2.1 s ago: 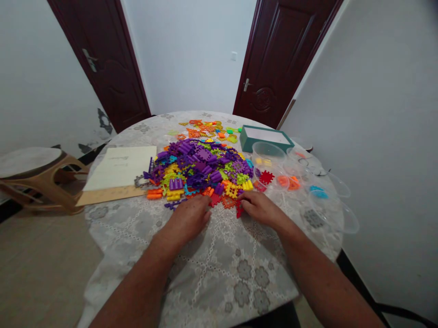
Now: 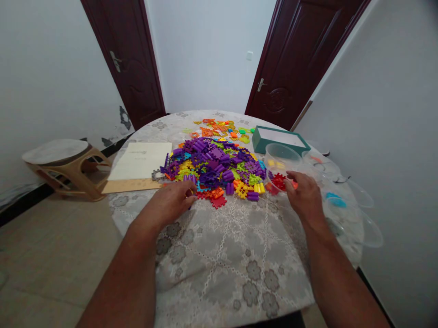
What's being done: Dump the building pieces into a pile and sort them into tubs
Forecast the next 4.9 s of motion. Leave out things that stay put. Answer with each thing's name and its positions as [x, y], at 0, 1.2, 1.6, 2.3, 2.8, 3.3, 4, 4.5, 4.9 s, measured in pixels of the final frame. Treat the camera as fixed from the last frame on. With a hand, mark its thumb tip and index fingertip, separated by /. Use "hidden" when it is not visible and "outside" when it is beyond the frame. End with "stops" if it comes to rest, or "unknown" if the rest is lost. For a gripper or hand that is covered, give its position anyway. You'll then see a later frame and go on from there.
red gear piece: [292, 184] hidden [273, 187] stops
yellow gear piece: [241, 190] [247, 189] [237, 202] [220, 193] [224, 194] [231, 200] [288, 151] [276, 161] [276, 161]
small purple flat piece: hidden hidden hidden hidden hidden hidden [262, 200] [260, 200] [253, 202]
left hand: [195, 197]/[197, 196] [217, 210]/[222, 207] [228, 207]/[228, 200] [215, 194]/[218, 193] [222, 195]/[225, 191] [228, 208]/[235, 189] [228, 199]/[232, 192] stops
right hand: [287, 180]/[286, 174] [254, 188]/[250, 185] [243, 195]/[238, 194] [241, 196]/[243, 195] [242, 194]/[241, 198] [233, 204]/[233, 201] [292, 153]/[291, 151] [262, 200]/[260, 193] [254, 209]/[250, 201]

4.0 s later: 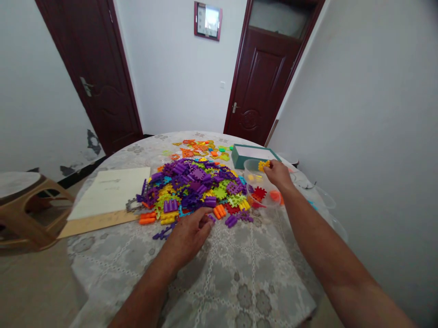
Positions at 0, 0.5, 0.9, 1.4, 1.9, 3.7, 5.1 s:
yellow gear piece: [264, 166] [254, 176] stops
small purple flat piece: [245, 217] [243, 216] [238, 220] [232, 226] [232, 223] [245, 154] hidden
yellow tube block: [244, 206] [244, 206] [244, 206] [244, 206] [244, 206] [244, 206] [228, 213]
purple tube block: [231, 220] [231, 220] [231, 220] [220, 234] [221, 226] [212, 227] [212, 227]
left hand: [213, 221]/[217, 213] [212, 221]/[215, 213] [211, 223]/[216, 215] [215, 240]/[222, 228] [218, 234]/[222, 227] [204, 213]/[209, 210] [207, 220]/[211, 212]
right hand: [267, 167]/[266, 166] [246, 217]/[244, 209] [240, 227]/[236, 219] [237, 227]/[232, 223] [232, 220]/[230, 217] [249, 146]/[251, 141] [229, 213]/[224, 209]

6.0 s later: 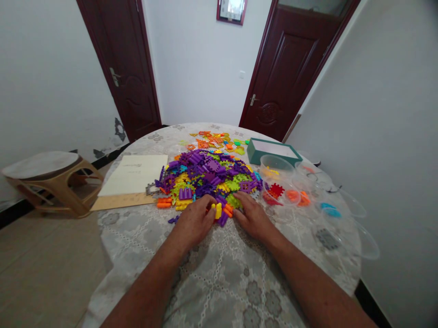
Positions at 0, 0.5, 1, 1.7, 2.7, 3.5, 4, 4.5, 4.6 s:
lime green gear piece: [234, 200] [235, 201] [239, 194] [220, 202] [225, 206] [283, 144] [272, 144] [267, 145] [267, 144]
left hand: [214, 209]/[218, 208] [214, 211]/[217, 208] [214, 211]/[217, 208] [219, 203]/[219, 205] [230, 211]/[230, 201] [219, 200]/[221, 201] [216, 200]/[218, 201] stops
right hand: [235, 210]/[232, 196] [241, 211]/[232, 198] [246, 198]/[242, 190] [237, 201]/[234, 196] [231, 212]/[227, 200] [281, 149]/[282, 143] [265, 146]/[270, 143] [267, 148]/[269, 144] [268, 150]/[269, 144]

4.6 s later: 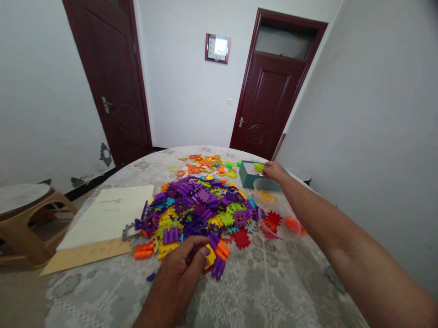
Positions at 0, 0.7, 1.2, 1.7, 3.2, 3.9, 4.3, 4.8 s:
lime green gear piece: [259, 168] [260, 168] [277, 179] [310, 185] [323, 195] [328, 202] [326, 199] [326, 203]
left hand: [207, 247]/[210, 245] [206, 247]/[209, 244] [212, 247]/[213, 245] [209, 246]/[207, 240] [216, 261]/[214, 250] stops
right hand: [261, 174]/[262, 167] [262, 173]/[262, 167] [283, 182]/[279, 175] [315, 188]/[312, 182] [329, 196]/[325, 190] [336, 203]/[330, 198] [333, 199]/[328, 195] [332, 203]/[330, 203]

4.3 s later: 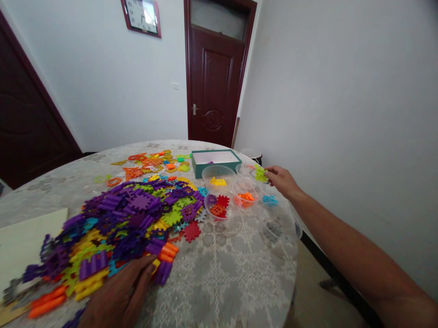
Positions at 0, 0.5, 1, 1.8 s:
lime green gear piece: [261, 174] [260, 178] [267, 189] [271, 182]
right hand: [265, 173]/[263, 170] [263, 177]/[263, 177] [271, 188]/[270, 187] [275, 182]/[274, 181]

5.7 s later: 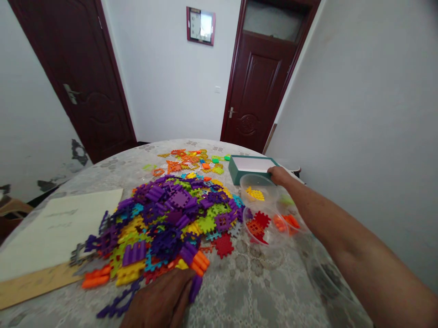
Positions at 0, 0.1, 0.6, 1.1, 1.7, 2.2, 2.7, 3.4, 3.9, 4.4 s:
yellow tube block: [181, 265] [181, 265] [178, 283] [179, 281] [193, 279] [191, 281] [190, 281] [190, 276] [195, 281] [208, 279]
orange tube block: [200, 263] [200, 263] [200, 263] [200, 263] [203, 271] [203, 269] [207, 265] [298, 208] [301, 224] [306, 253]
left hand: [188, 288]/[196, 278] [187, 287]/[195, 276] [171, 273]/[179, 262] [168, 290]/[174, 270] [194, 293]/[196, 273] [190, 292]/[196, 265] [191, 292]/[197, 265] [189, 287]/[195, 251] [194, 293]/[197, 247] [198, 306]/[207, 266]
right hand: [274, 177]/[268, 176] [274, 178]/[268, 176] [265, 178]/[259, 173] [205, 269]/[200, 253] [209, 281]/[197, 264] [216, 264]/[211, 271] [211, 267]/[209, 255] [301, 210]/[298, 203] [279, 226]/[273, 223] [210, 278]/[206, 263]

